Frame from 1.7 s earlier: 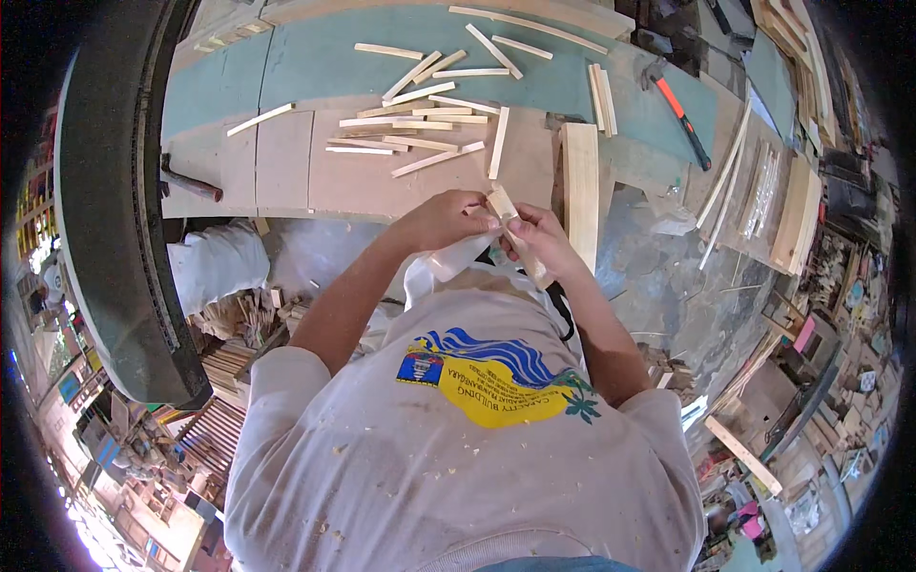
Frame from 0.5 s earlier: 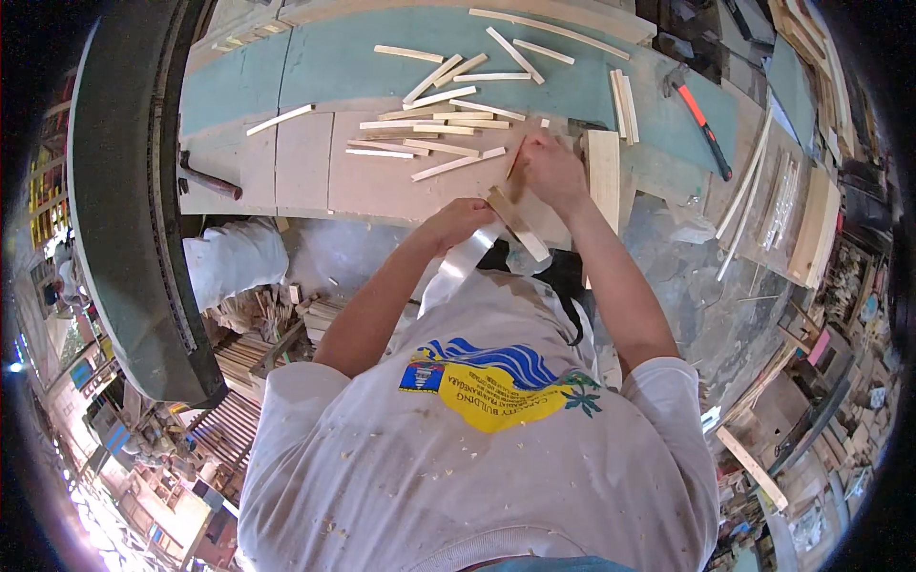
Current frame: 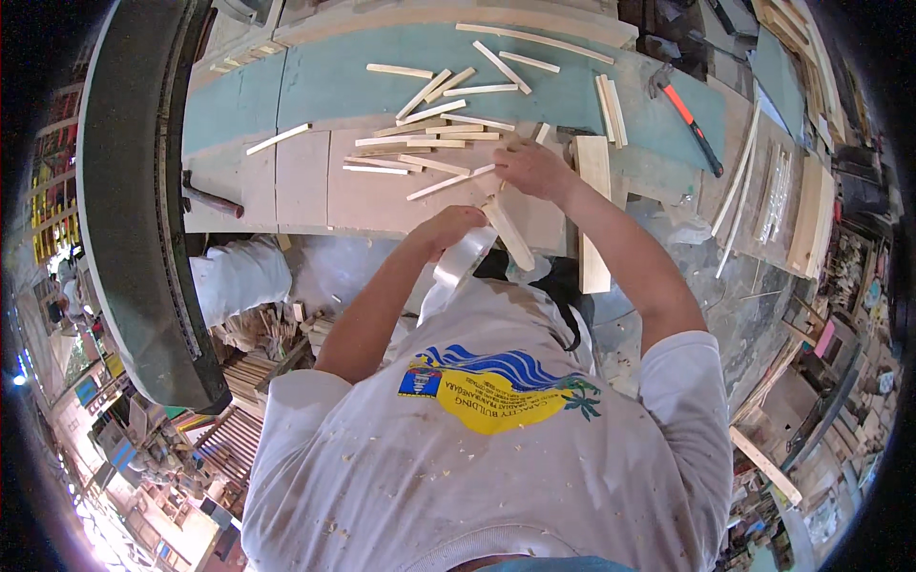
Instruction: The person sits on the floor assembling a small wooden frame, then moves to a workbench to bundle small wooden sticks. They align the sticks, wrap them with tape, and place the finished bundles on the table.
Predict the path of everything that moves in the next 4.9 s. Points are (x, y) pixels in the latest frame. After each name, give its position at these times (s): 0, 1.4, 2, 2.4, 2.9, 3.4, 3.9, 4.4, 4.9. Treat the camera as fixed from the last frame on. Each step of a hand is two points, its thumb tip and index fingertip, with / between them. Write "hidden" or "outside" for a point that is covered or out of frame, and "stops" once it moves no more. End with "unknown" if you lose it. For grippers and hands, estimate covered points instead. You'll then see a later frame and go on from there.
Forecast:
roll of clear tape: (462, 257) (472, 251) (469, 252) (472, 253) (453, 276) (354, 219) (355, 205) (411, 179) (653, 176)
taped bundle of wooden sticks: (508, 233) (494, 222) (496, 222) (498, 212) (510, 180) (551, 192) (628, 215) (755, 222) (756, 215)
thin orange pencil: (502, 184) (492, 170) (490, 183) (504, 158) (490, 153) stops
left hand: (485, 222)/(490, 229) (475, 215)/(483, 221) (478, 216)/(484, 224) (479, 217)/(483, 225) (469, 245)/(472, 245) (346, 201)/(347, 191) (340, 181)/(338, 172) (391, 172)/(393, 166) (632, 211)/(637, 201)
right hand: (508, 174)/(507, 173) (494, 181)/(490, 169) (490, 187)/(490, 188) (504, 202)/(500, 176) (514, 195)/(513, 177) (577, 159)/(539, 170) (636, 202)/(629, 196) (751, 206)/(764, 202) (614, 217)/(645, 172)

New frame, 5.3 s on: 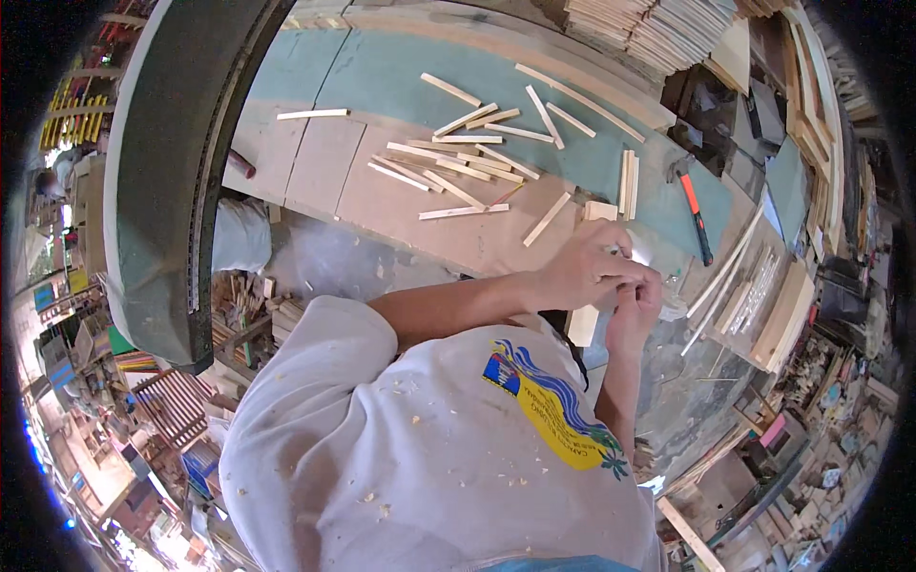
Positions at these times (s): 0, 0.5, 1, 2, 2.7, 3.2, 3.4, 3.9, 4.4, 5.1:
roll of clear tape: (630, 257) (685, 237) stops
bunch of loose wooden sticks: hidden hidden hidden (460, 187) (567, 195) (524, 207) (534, 210) (563, 222) (574, 214) (587, 248)
short wooden stick: (451, 89) (451, 89) (451, 89) (451, 89) (451, 89) (451, 89) (451, 89) (451, 91) (573, 207) hidden
left hand: (624, 278)/(636, 274) (458, 214)/(460, 207) (475, 177)/(481, 164) (393, 169)/(382, 168) (483, 177)/(485, 169) (521, 179)/(524, 183) (535, 183)/(532, 189) (457, 83)/(425, 75) (574, 208)/(568, 204) (599, 244)/(591, 244)
right hand: (623, 276)/(626, 268) (665, 225)/(679, 213) (584, 262)/(604, 247) (482, 202)/(484, 196) (567, 221)/(572, 206) (523, 225)/(527, 207) (532, 225)/(539, 206) (559, 234)/(565, 230) (568, 230)/(578, 228) (587, 263)/(595, 261)

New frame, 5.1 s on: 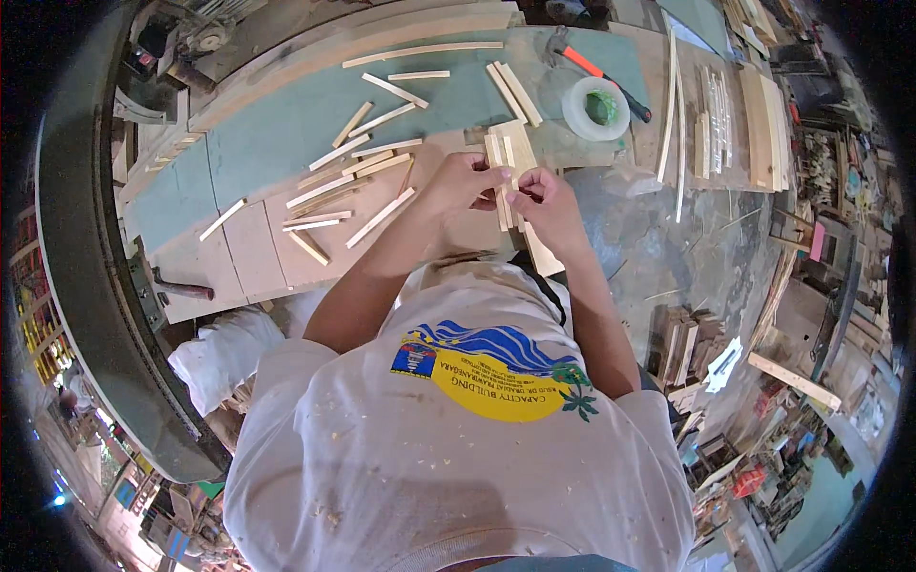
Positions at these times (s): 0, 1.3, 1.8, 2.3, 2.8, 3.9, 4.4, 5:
bunch of loose wooden sticks: (502, 182) (474, 207) (454, 228) (435, 172) (453, 182) (523, 183) (504, 172) (515, 182)
short wooden stick: (339, 152) (339, 152) (339, 152) (339, 152) (339, 152) (339, 152) (338, 153) (377, 203)
left hand: (509, 171)/(506, 174) (485, 208)/(477, 203) (477, 225)/(461, 223) (444, 167)/(449, 160) (472, 173)/(471, 171) (450, 196)/(445, 195) (362, 163)/(357, 161) (365, 201)/(369, 200)
right hand: (509, 196)/(519, 188) (482, 184)/(479, 159) (523, 114)/(516, 101) (485, 202)/(487, 195) (483, 219)/(492, 205) (539, 206)/(548, 191) (501, 215)/(507, 196) (464, 193)/(460, 192)

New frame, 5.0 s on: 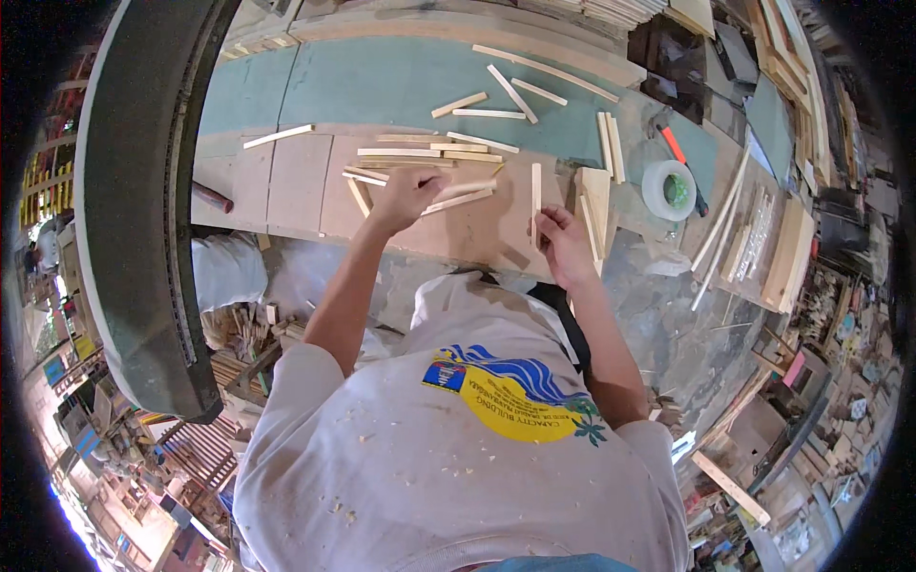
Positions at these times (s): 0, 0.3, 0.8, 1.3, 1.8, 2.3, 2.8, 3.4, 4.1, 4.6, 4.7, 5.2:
short wooden stick: (461, 189) (484, 226) (503, 214) (531, 216) (548, 235) (554, 226) hidden hidden hidden hidden hidden hidden
left hand: (444, 182)/(444, 183) (474, 203)/(467, 197) (499, 187)/(495, 168) (526, 189)/(526, 171) (547, 204)/(548, 192) (546, 210)/(542, 193) (546, 211)/(543, 208) (482, 121)/(481, 110) (570, 232)/(577, 231) (579, 230)/(578, 227) (582, 225)/(582, 221) (579, 228)/(586, 213)
right hand: (538, 215)/(533, 213) (506, 233)/(505, 224) (504, 230)/(509, 216) (530, 230)/(534, 217) (564, 233)/(564, 223) (545, 255)/(553, 248) (588, 246)/(597, 238) (589, 244)/(598, 238) (605, 253)/(607, 245) (582, 255)/(597, 245) (581, 252)/(595, 245) (579, 252)/(590, 240)

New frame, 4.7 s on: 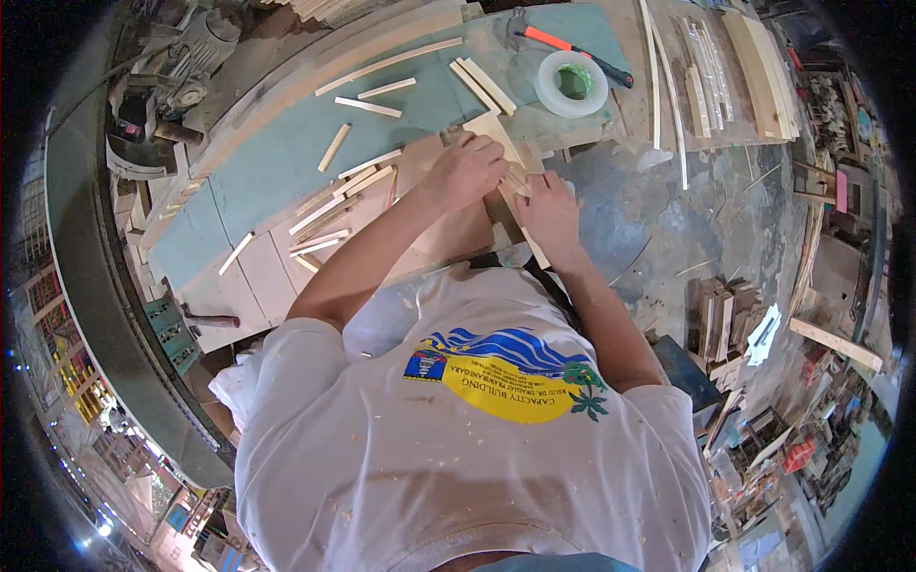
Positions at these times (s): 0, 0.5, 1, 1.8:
bunch of loose wooden sticks: (514, 180) (496, 174) (522, 184) (521, 184)
left hand: (499, 177)/(495, 173) (494, 183)/(496, 163) (516, 195)/(525, 169) (511, 197)/(523, 170)
right hand: (522, 199)/(532, 185) (511, 203)/(517, 185) (520, 190)/(519, 170) (516, 191)/(517, 169)

